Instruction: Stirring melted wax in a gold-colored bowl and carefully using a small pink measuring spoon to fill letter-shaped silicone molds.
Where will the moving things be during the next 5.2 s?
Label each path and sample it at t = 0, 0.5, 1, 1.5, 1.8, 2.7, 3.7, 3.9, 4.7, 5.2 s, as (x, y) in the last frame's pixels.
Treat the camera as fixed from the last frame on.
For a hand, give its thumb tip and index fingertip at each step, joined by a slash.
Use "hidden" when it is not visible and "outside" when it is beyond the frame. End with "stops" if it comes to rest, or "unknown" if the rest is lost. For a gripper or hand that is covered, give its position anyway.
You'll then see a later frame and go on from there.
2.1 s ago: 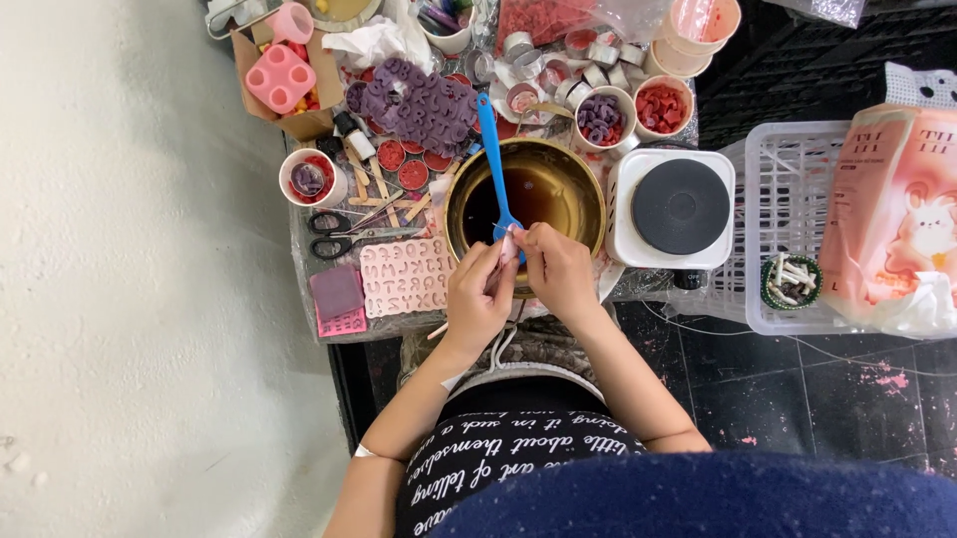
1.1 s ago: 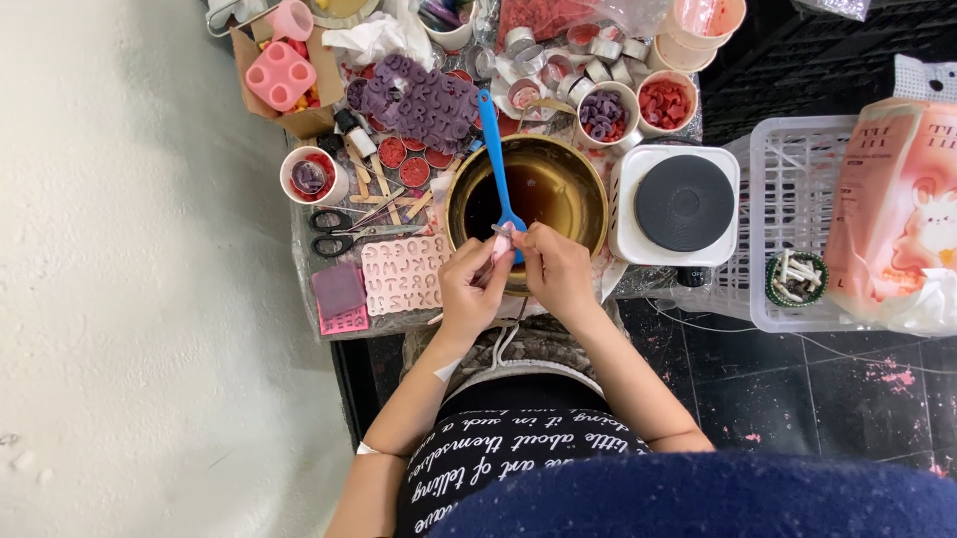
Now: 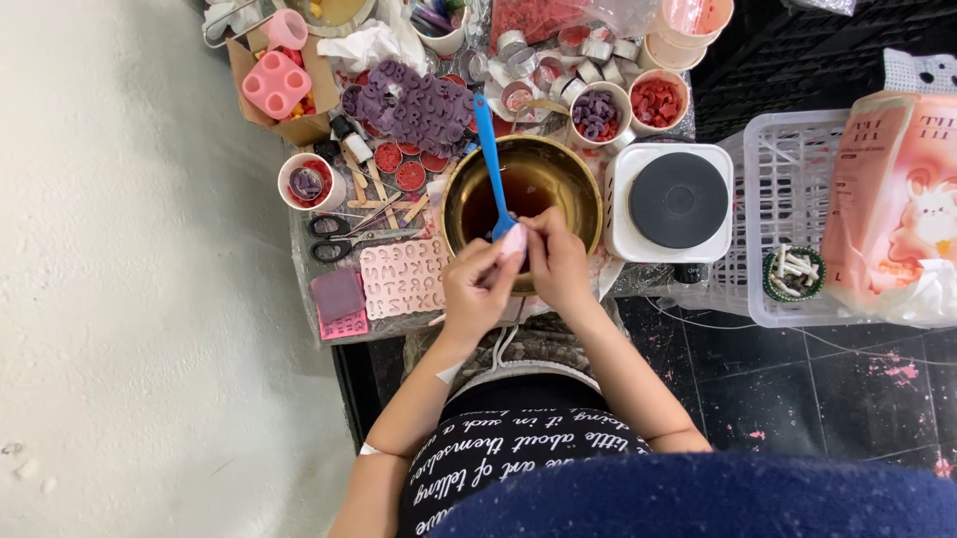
pink long-handled spoon: (493, 269) (469, 261) (456, 259) (458, 257) (452, 250) (406, 247) (364, 224) (364, 224) (364, 224) (357, 214)
blue silicone spatula: (495, 178) (495, 178) (495, 178) (495, 178) (495, 178) (495, 178) (495, 178) (495, 178) (495, 180) (536, 169)
small metal scraper blade: hidden hidden (527, 219) (525, 206) (511, 217) (521, 226) (545, 209) (536, 230) hidden hidden
left hand: (518, 260)/(515, 236) (487, 250)/(489, 242) (478, 249)/(482, 238) (476, 248)/(477, 224) (477, 244)/(466, 220) (431, 241)/(423, 215) (476, 253)/(473, 243) (526, 275)/(513, 261) (422, 219)/(418, 207) (394, 246)/(377, 230)
right hand: (524, 236)/(530, 232) (524, 229)/(510, 205) (520, 234)/(522, 228) (523, 230)/(526, 200) (531, 231)/(526, 218) (512, 242)/(521, 234) (533, 234)/(510, 238) (523, 242)/(494, 242) (491, 145)/(508, 90) (575, 174)/(569, 160)

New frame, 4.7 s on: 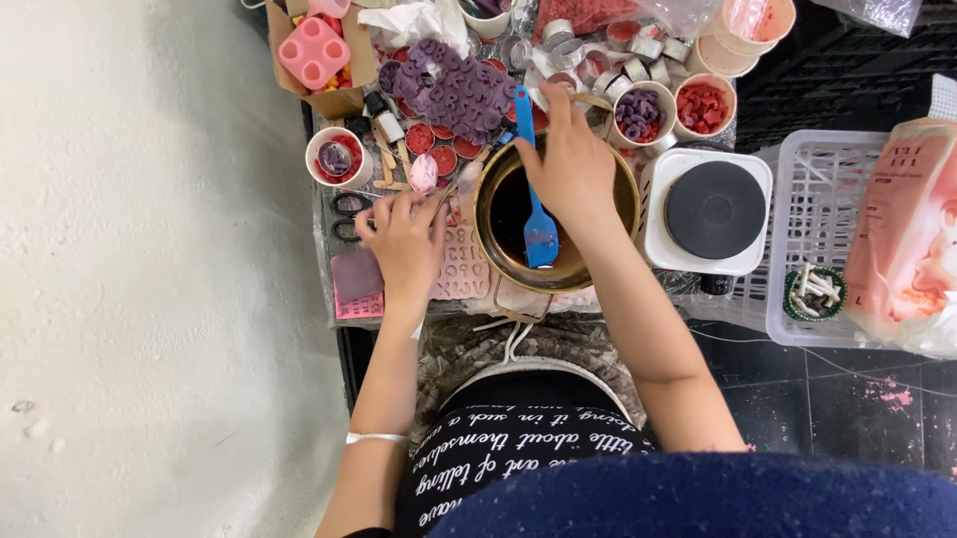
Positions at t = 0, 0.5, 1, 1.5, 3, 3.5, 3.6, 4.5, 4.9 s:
pink long-handled spoon: (420, 190) (405, 202) (379, 206) (406, 216) (355, 258) (421, 229) (413, 223) (471, 202) (453, 202)
blue silicone spatula: (532, 176) (585, 172) (591, 258) (581, 224) (575, 235) (620, 253) (650, 247) (651, 258) (628, 258)
left hand: (443, 209)/(439, 196) (409, 233)/(394, 215) (377, 239)/(368, 228) (415, 236)/(405, 232) (415, 267)/(423, 234) (457, 227)/(451, 217) (444, 221)/(436, 217) (466, 198)/(460, 197) (455, 197)/(457, 199)
right hand: (522, 138)/(547, 83) (610, 177)/(605, 162) (650, 271)/(621, 289) (585, 246)/(592, 255) (600, 261)/(600, 268) (669, 257)/(659, 273) (719, 246)/(698, 262) (728, 255)/(691, 274) (697, 257)/(667, 275)

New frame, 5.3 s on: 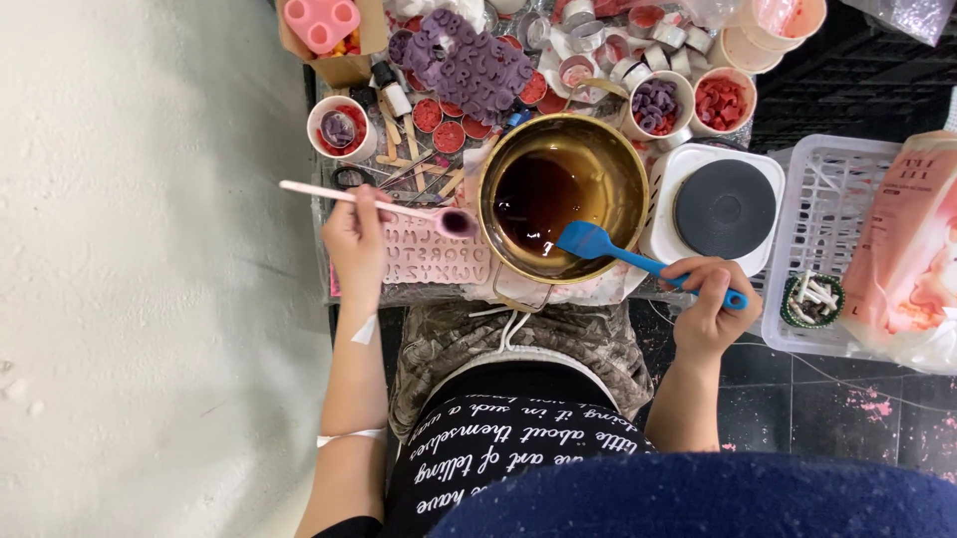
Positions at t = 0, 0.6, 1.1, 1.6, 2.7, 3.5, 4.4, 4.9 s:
pink long-handled spoon: (380, 205) (392, 261) (433, 193) (485, 204) (400, 235) (463, 187) (433, 189) (365, 222)
blue silicone spatula: (646, 265) (642, 264) (655, 266) (612, 255) (635, 255) (671, 267) (636, 254) (632, 256)
left hand: (371, 192)/(390, 203) (400, 257)/(394, 253) (424, 183)/(439, 185) (484, 185)/(476, 189) (401, 226)/(401, 233) (470, 176)/(464, 171) (417, 178)/(430, 183) (345, 213)/(364, 217)
right hand: (724, 266)/(689, 283) (719, 267)/(685, 282) (741, 280)/(701, 285) (681, 263)/(649, 272) (725, 264)/(687, 271) (761, 286)/(718, 280) (739, 274)/(705, 268) (731, 274)/(695, 270)

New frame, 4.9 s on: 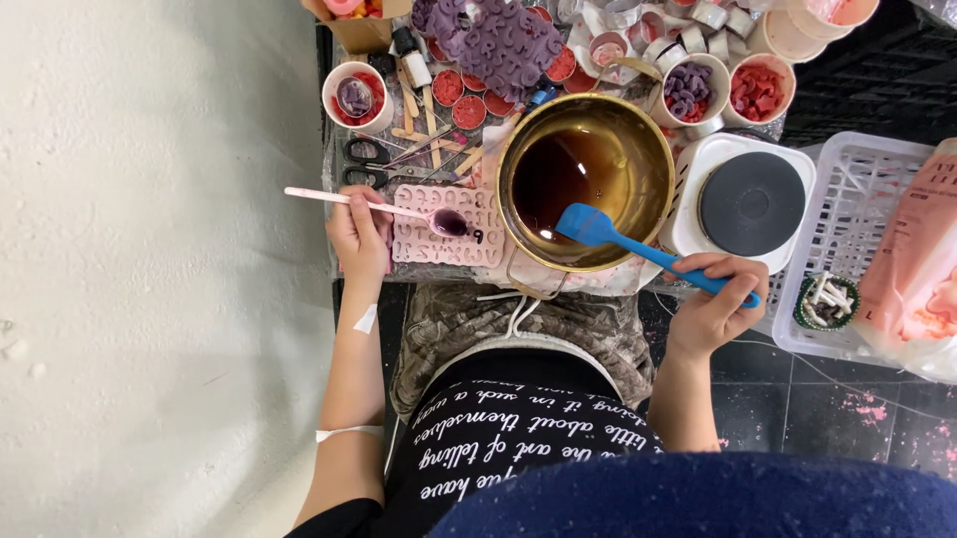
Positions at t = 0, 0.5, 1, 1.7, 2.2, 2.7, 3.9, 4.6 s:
pink long-handled spoon: (377, 206) (378, 215) (378, 226) (436, 201) (507, 193) (435, 180) (348, 213) (387, 243)
blue silicone spatula: (652, 256) (649, 256) (652, 257) (685, 262) (630, 254) (675, 258) stops
left hand: (357, 195)/(376, 200) (364, 203)/(381, 208) (363, 215)/(375, 218) (429, 192)/(439, 190) (504, 177)/(497, 178) (415, 162)/(438, 175) (329, 204)/(352, 210) (381, 240)/(387, 241)
right hand: (756, 281)/(717, 274) (753, 281)/(715, 274) (756, 283)/(718, 275) (798, 297)/(758, 283) (705, 275)/(678, 273) (789, 287)/(749, 280) (784, 290)/(745, 284) (782, 291)/(744, 284)

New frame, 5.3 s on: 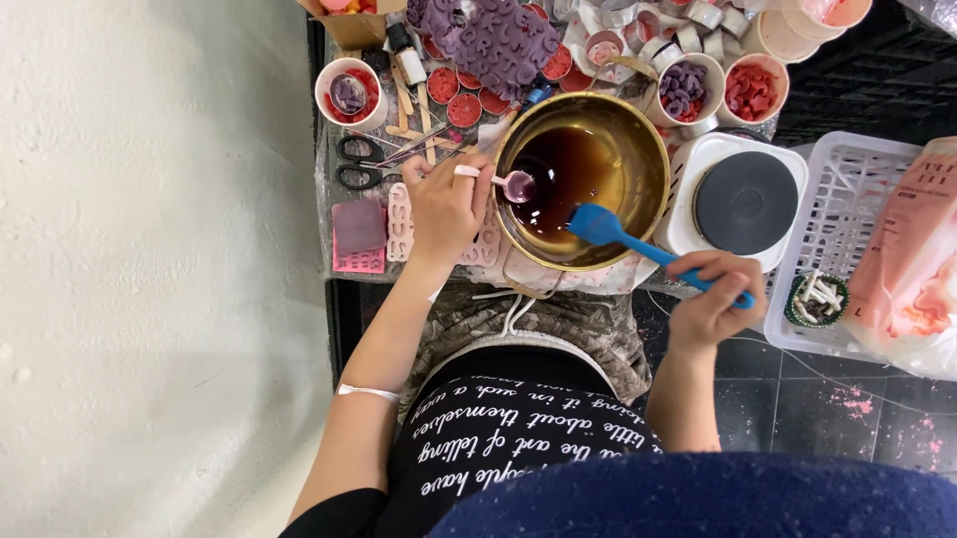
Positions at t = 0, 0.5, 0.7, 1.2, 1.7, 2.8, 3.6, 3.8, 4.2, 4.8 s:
pink long-handled spoon: (495, 179) (484, 175) (459, 174) (344, 200) (357, 226) (486, 173) (331, 179) (332, 186) (355, 203) (339, 207)
blue silicone spatula: (653, 254) (641, 244) (656, 248) (655, 247) (654, 249) (635, 242) (665, 245) (662, 246) (661, 246) (612, 246)
left hand: (490, 166)/(484, 169) (480, 164)/(484, 171) (440, 157)/(459, 169) (324, 187)/(346, 193) (349, 220)/(360, 222) (481, 161)/(484, 164) (307, 168)/(333, 175) (311, 175)/(333, 182) (339, 192)/(349, 198) (320, 200)/(340, 204)
right hand: (745, 276)/(709, 274) (733, 262)/(701, 262) (760, 274)/(724, 272) (759, 275)/(723, 270) (759, 275)/(723, 270) (726, 256)/(695, 259) (783, 273)/(748, 271) (781, 273)/(745, 271) (780, 273)/(744, 271) (717, 263)/(687, 265)

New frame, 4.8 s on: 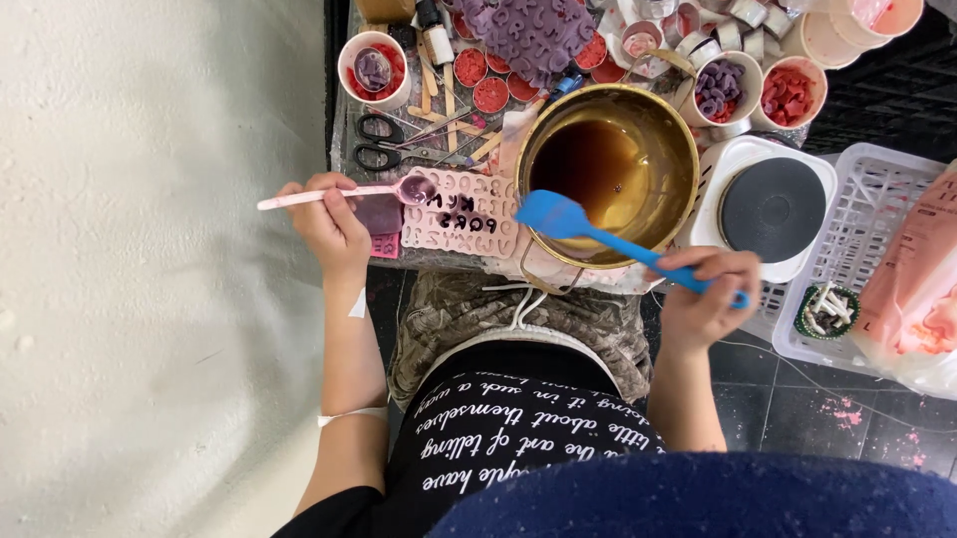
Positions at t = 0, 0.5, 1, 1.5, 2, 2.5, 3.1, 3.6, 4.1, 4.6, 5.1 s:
pink long-handled spoon: (350, 193) (408, 188) (508, 167) (413, 150) (358, 174) (361, 185) (340, 189) (331, 189) (333, 191) (342, 190) (341, 191)
blue silicone spatula: (627, 250) (657, 241) (652, 244) (688, 251) (679, 250) (681, 249) (492, 225) (520, 244) (541, 241) (516, 212) (564, 195)
left hand: (332, 185)/(351, 190) (394, 172)/(410, 177) (505, 151)/(505, 152) (400, 135)/(423, 152) (338, 163)/(361, 169) (343, 178)/(360, 181) (320, 183)/(341, 185) (307, 185)/(330, 185) (311, 187)/(334, 188) stops
right hand: (735, 273)/(702, 273) (782, 284)/(748, 268) (750, 266)/(716, 266) (810, 287)/(769, 283) (801, 283)/(761, 278) (809, 286)/(766, 279) (524, 256)/(519, 242) (549, 270)/(545, 267) (575, 266)/(562, 252) (547, 204)/(544, 222) (638, 191)/(594, 202)

